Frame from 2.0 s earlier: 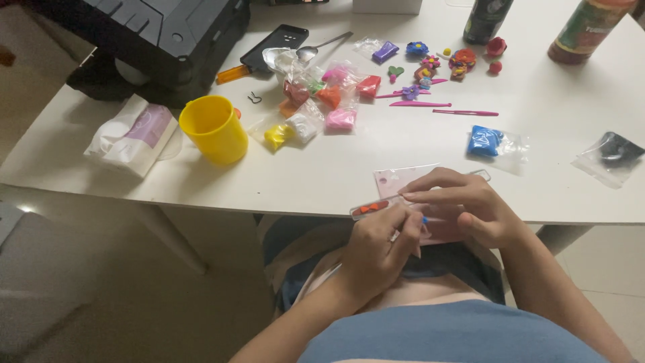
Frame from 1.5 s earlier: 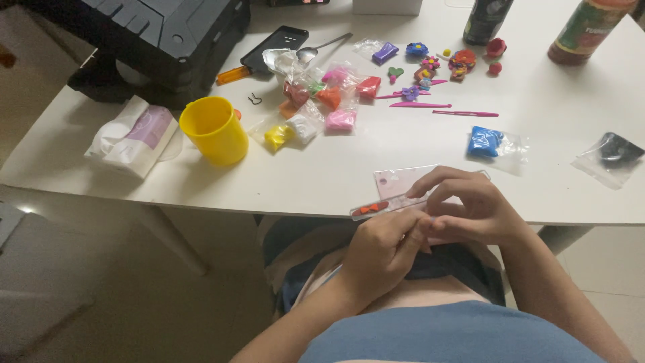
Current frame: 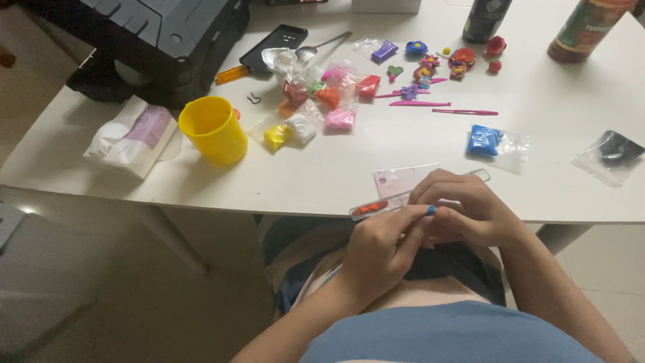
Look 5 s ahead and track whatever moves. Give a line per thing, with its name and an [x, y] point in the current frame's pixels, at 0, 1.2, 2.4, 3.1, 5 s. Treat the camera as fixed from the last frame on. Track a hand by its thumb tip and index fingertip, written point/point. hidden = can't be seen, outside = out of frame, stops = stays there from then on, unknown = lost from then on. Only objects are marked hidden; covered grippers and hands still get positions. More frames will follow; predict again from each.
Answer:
left hand: [424, 218]/[432, 214] [429, 218]/[428, 224] [400, 260]/[393, 273] [402, 260]/[390, 276] [410, 259]/[397, 275]
right hand: [433, 207]/[414, 217] [428, 212]/[415, 217] [245, 176]/[234, 99] [206, 154]/[215, 86] unknown

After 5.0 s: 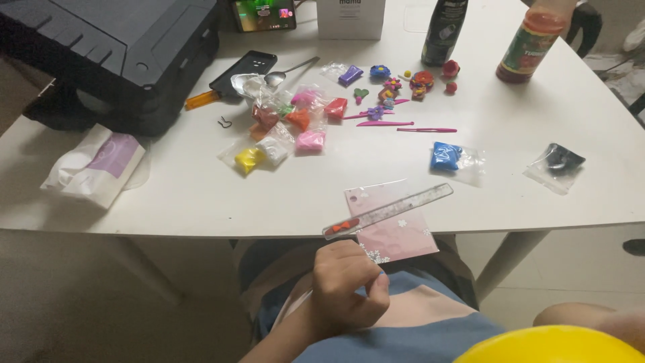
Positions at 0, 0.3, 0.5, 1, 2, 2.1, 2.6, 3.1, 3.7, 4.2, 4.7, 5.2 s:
yellow plastic mug: hidden [482, 336] [417, 326] [184, 187] [175, 179] stops
left hand: [378, 273]/[366, 290] [378, 273]/[363, 293] [380, 277]/[372, 281] [382, 283]/[366, 303] [367, 233]/[374, 246] [371, 235]/[380, 245] [398, 250]/[394, 268] [392, 238]/[393, 265] [393, 238]/[394, 257] [381, 231]/[393, 226] [381, 236]/[381, 205] [373, 231]/[376, 197]

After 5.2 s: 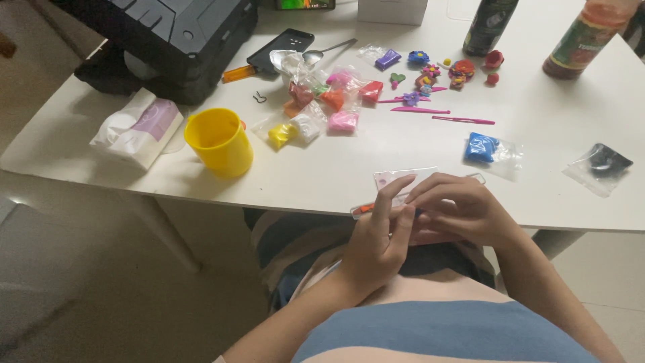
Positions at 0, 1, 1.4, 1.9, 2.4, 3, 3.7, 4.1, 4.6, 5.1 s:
left hand: [406, 210]/[413, 176] [421, 215]/[418, 179] [419, 217]/[418, 179] [417, 217]/[419, 179] [418, 218]/[420, 180] [423, 218]/[414, 179] [422, 217]/[410, 176] [416, 219]/[394, 168] [418, 219]/[381, 160] [416, 214]/[394, 164]
right hand: [421, 215]/[409, 206] [438, 192]/[427, 199] [439, 204]/[444, 198] [451, 186]/[437, 200] [431, 215]/[434, 213] [425, 217]/[423, 210] [430, 211]/[417, 207] [432, 218]/[416, 203] [434, 214]/[417, 204] [434, 218]/[412, 203]

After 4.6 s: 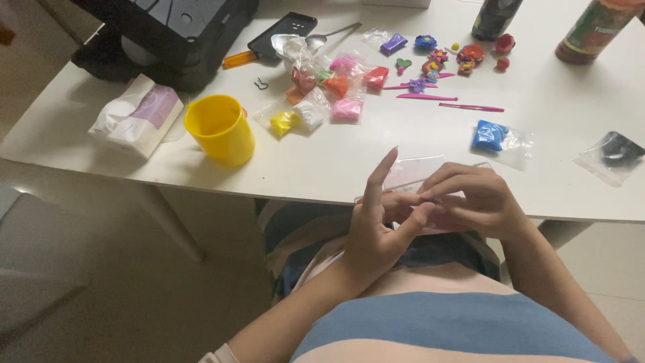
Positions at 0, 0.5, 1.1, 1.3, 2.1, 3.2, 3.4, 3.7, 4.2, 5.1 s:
left hand: [424, 211]/[387, 150] [422, 206]/[401, 154] [421, 201]/[398, 152] [428, 205]/[406, 153] [430, 208]/[416, 165] [424, 202]/[415, 170] [425, 201]/[415, 167] [429, 202]/[416, 170] [428, 199]/[420, 176] [431, 204]/[421, 166]
right hand: [441, 206]/[423, 196] [441, 210]/[418, 195] [428, 201]/[417, 192] [430, 200]/[424, 189] [427, 209]/[423, 199] [428, 205]/[422, 197] [427, 209]/[423, 194] [426, 208]/[423, 196] [428, 201]/[424, 191] [431, 203]/[425, 195]

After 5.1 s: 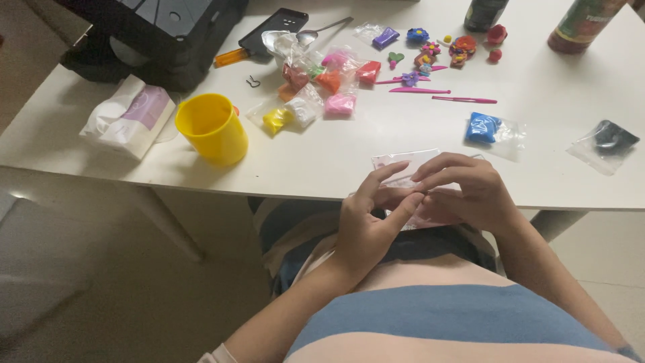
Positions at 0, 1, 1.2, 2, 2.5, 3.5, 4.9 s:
left hand: [422, 198]/[412, 161] [412, 196]/[406, 161] [415, 205]/[406, 159] [411, 204]/[401, 159] [419, 211]/[421, 167] [417, 206]/[411, 158] [413, 205]/[409, 157]
right hand: [424, 197]/[417, 190] [427, 194]/[412, 184] [425, 197]/[413, 187] [424, 190]/[409, 183] [426, 194]/[417, 185] [423, 186]/[410, 176] [422, 185]/[412, 172]

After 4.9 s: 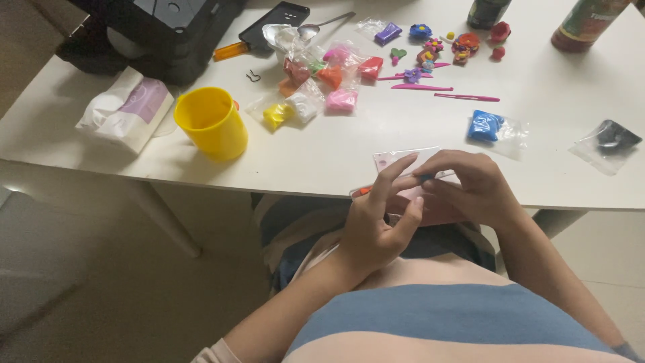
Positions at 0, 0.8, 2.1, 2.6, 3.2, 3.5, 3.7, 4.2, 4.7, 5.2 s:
small piece of blue clay: [425, 178] [410, 176] [420, 181] [416, 183] [424, 173] hidden hidden hidden hidden [429, 177]
left hand: [417, 203]/[414, 154] [405, 187]/[391, 149] [412, 197]/[402, 149] [406, 196]/[396, 148] [419, 200]/[421, 161] [422, 202]/[417, 164] [411, 193]/[411, 163] [396, 200]/[387, 163] [387, 203]/[386, 171] [396, 198]/[395, 167]
right hand: [426, 182]/[416, 170] [438, 172]/[422, 165] [426, 188]/[425, 178] [421, 189]/[420, 182] [426, 179]/[423, 170] [441, 168]/[434, 153] [443, 163]/[435, 148] [444, 161]/[436, 150] [447, 163]/[436, 151] [430, 177]/[429, 162]

